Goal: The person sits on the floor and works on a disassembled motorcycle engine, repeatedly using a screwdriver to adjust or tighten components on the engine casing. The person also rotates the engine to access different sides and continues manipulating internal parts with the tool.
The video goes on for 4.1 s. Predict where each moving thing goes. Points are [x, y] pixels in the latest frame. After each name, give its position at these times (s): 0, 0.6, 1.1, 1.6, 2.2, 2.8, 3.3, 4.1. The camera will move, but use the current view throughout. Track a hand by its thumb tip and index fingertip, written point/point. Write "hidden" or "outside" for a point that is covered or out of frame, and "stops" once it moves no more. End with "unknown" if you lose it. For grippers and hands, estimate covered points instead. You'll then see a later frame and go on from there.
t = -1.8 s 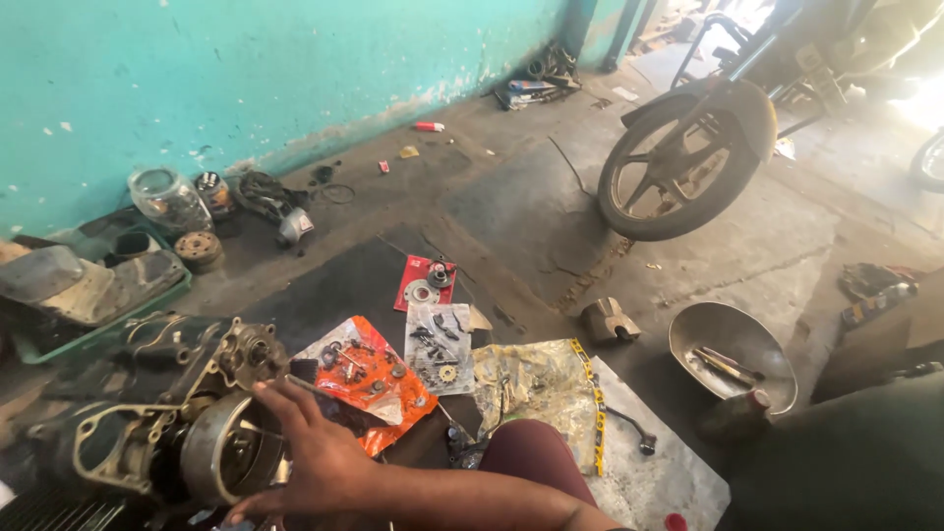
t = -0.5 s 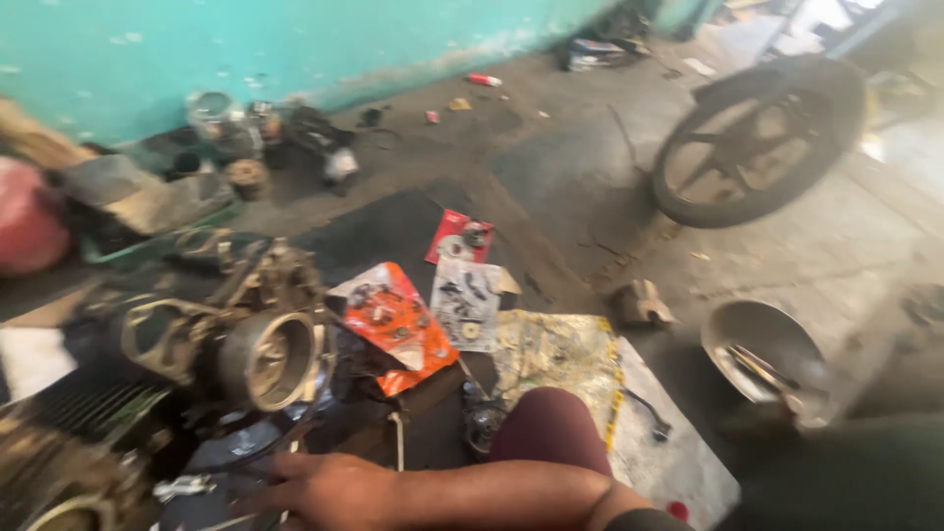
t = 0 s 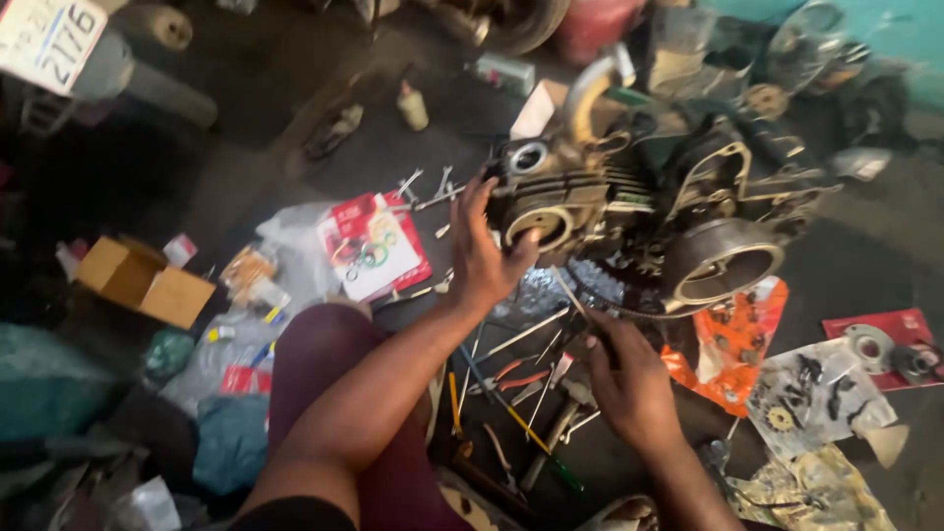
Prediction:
green-handled screwdriver: [578, 307] [585, 274] [582, 264] [582, 270] [542, 267] [550, 264] [554, 249] [564, 282]
round cam sprocket with holes: [537, 230] [542, 218] [542, 216] [550, 212] stops
left hand: [535, 230]/[488, 180] [533, 220]/[487, 172] [529, 212]/[487, 166] [529, 208]/[491, 167] [531, 211]/[493, 165] [536, 211]/[497, 165] [548, 220]/[501, 165] [541, 221]/[499, 169]
right hand: [591, 342]/[591, 309] [595, 310]/[598, 274] [587, 297]/[591, 258] [579, 289]/[585, 253] [521, 301]/[548, 254] [533, 285]/[555, 247] [549, 264]/[557, 228] [562, 301]/[560, 251]

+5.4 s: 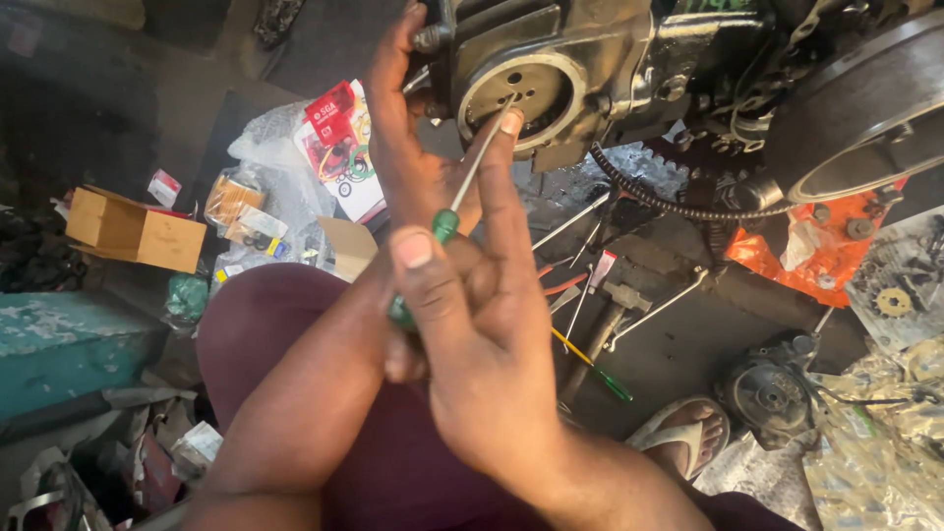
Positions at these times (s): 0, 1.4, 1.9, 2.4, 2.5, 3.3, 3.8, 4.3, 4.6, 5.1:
green-handled screwdriver: [450, 215] [553, 221] [571, 199] [483, 187] [469, 185] [472, 177] [513, 187] [569, 87] [551, 77] [552, 96]
round cam sprocket with holes: [516, 97] [514, 89] [503, 90] [475, 99] [470, 99] [458, 88] [458, 92] [487, 95] [488, 89] [497, 86]
left hand: [515, 112]/[409, 29] [491, 93]/[405, 21] [483, 93]/[402, 25] [465, 104]/[380, 31] [461, 102]/[375, 31] [448, 92]/[360, 21] [446, 89]/[358, 19] [469, 88]/[372, 14] [471, 89]/[376, 14] [478, 89]/[389, 16]
right hand: [422, 249]/[504, 147] [554, 259]/[559, 195] [580, 236]/[575, 174] [460, 231]/[494, 161] [448, 227]/[488, 158] [448, 223]/[488, 144] [497, 231]/[505, 183] [527, 126]/[571, 146] [510, 86]/[562, 132] [513, 101]/[559, 141]

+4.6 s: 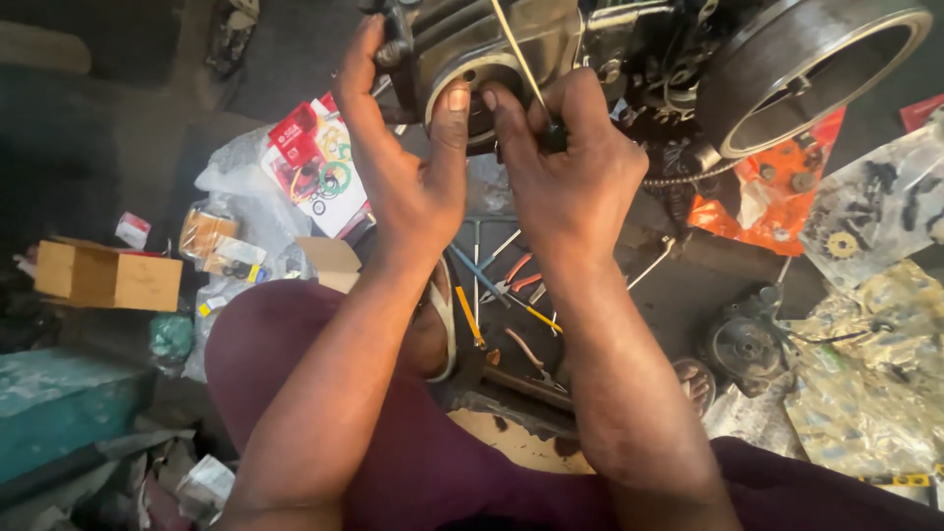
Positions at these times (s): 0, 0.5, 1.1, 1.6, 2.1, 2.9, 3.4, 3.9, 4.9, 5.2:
green-handled screwdriver: [531, 81] [523, 100] [518, 101] [525, 102] [539, 144] [532, 95] [514, 100] [534, 179] [570, 314] [570, 314]
metal flywheel rotor: [811, 77] [811, 77] [811, 77] [811, 77] hidden hidden hidden hidden [743, 85] [745, 86]
round cam sprocket with holes: [478, 97] [485, 95] [492, 96] [488, 102] [482, 77] [473, 93] [480, 78] [466, 70] [415, 139] [417, 138]
left hand: [462, 100]/[374, 45] [468, 98]/[385, 46] [470, 97]/[387, 46] [469, 96]/[390, 47] [470, 103]/[372, 33] [461, 112]/[380, 43] [464, 99]/[379, 34] [461, 108]/[363, 37] [417, 137]/[311, 76] [417, 138]/[310, 78]
right hand: [497, 93]/[546, 127] [500, 105]/[545, 135] [500, 104]/[539, 134] [505, 105]/[554, 132] [564, 160]/[559, 140] [549, 183]/[546, 154] [512, 179]/[515, 121] [553, 247]/[543, 197] [666, 171]/[883, 30] [667, 167]/[879, 35]

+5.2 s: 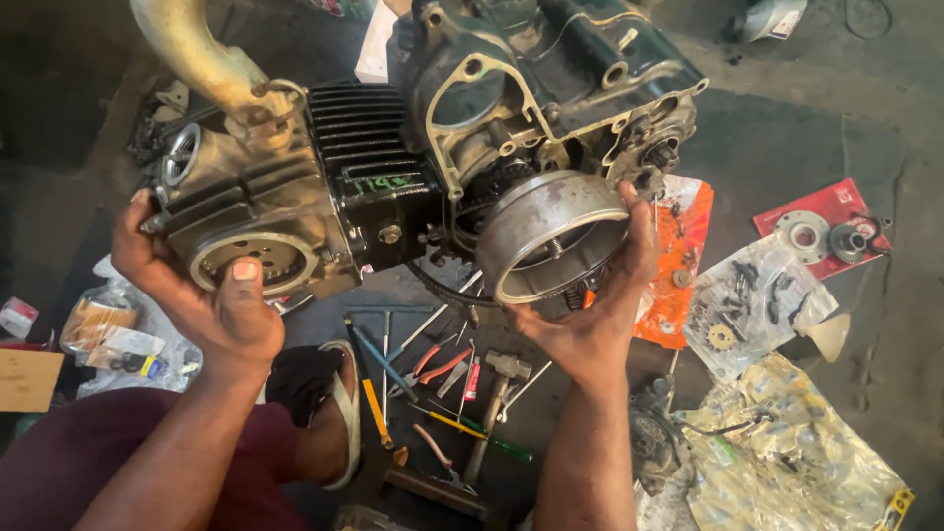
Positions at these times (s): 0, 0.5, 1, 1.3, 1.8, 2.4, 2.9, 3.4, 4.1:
metal flywheel rotor: [553, 239] [549, 237] [547, 236] [547, 232] [558, 232] [590, 216] [592, 221] [588, 229] [618, 220]
round cam sprocket with holes: [252, 264] [258, 267] [263, 265] [266, 265] [270, 260] [247, 259] [251, 241] [237, 250] [251, 249]
left hand: [241, 269]/[145, 207] [244, 269]/[148, 209] [243, 265]/[143, 205] [246, 264]/[142, 205] [249, 265]/[147, 208] [262, 260]/[140, 177] [267, 243]/[169, 185] [244, 242]/[164, 191] [305, 249]/[171, 186]
right hand: [500, 298]/[644, 214] [496, 299]/[639, 211] [492, 304]/[636, 210] [492, 302]/[642, 211] [500, 295]/[646, 217] [531, 295]/[664, 243] [565, 288]/[584, 287] [565, 282]/[573, 272] [610, 300]/[599, 297]

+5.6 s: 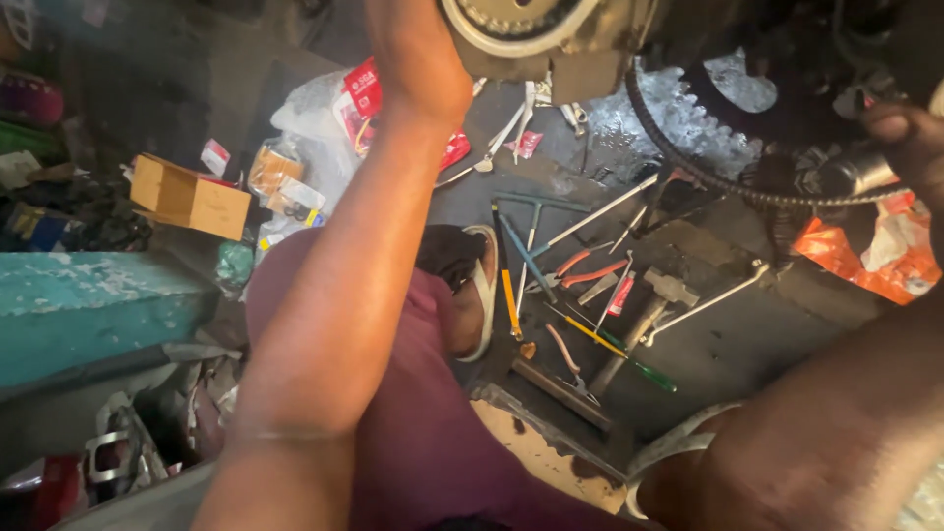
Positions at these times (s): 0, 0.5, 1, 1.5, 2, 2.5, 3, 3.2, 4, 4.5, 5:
metal flywheel rotor: hidden [943, 81] [920, 76] outside outside outside [934, 73] [938, 78] hidden hidden [848, 114]
round cam sprocket with holes: [516, 7] [516, 7] [516, 7] [516, 7] [516, 7] [566, 48] [526, 72] [523, 77] [611, 98] [657, 109] [570, 129]
black cloth rag: [447, 254] [447, 254] [447, 254] [447, 254] [447, 254] [447, 254] [447, 254] [447, 254] [447, 254] [508, 293] outside
left hand: outside outside outside outside [518, 27]/outside [550, 70]/outside [523, 83]/outside [518, 85]/outside unknown
right hand: [901, 127]/[879, 152] [845, 119]/[839, 122] [820, 135]/[853, 148] [804, 189]/outside [843, 180]/outside [799, 185]/outside [787, 177]/outside [787, 186]/outside [465, 287]/[464, 260] [510, 303]/[517, 282] [638, 455]/[651, 404]

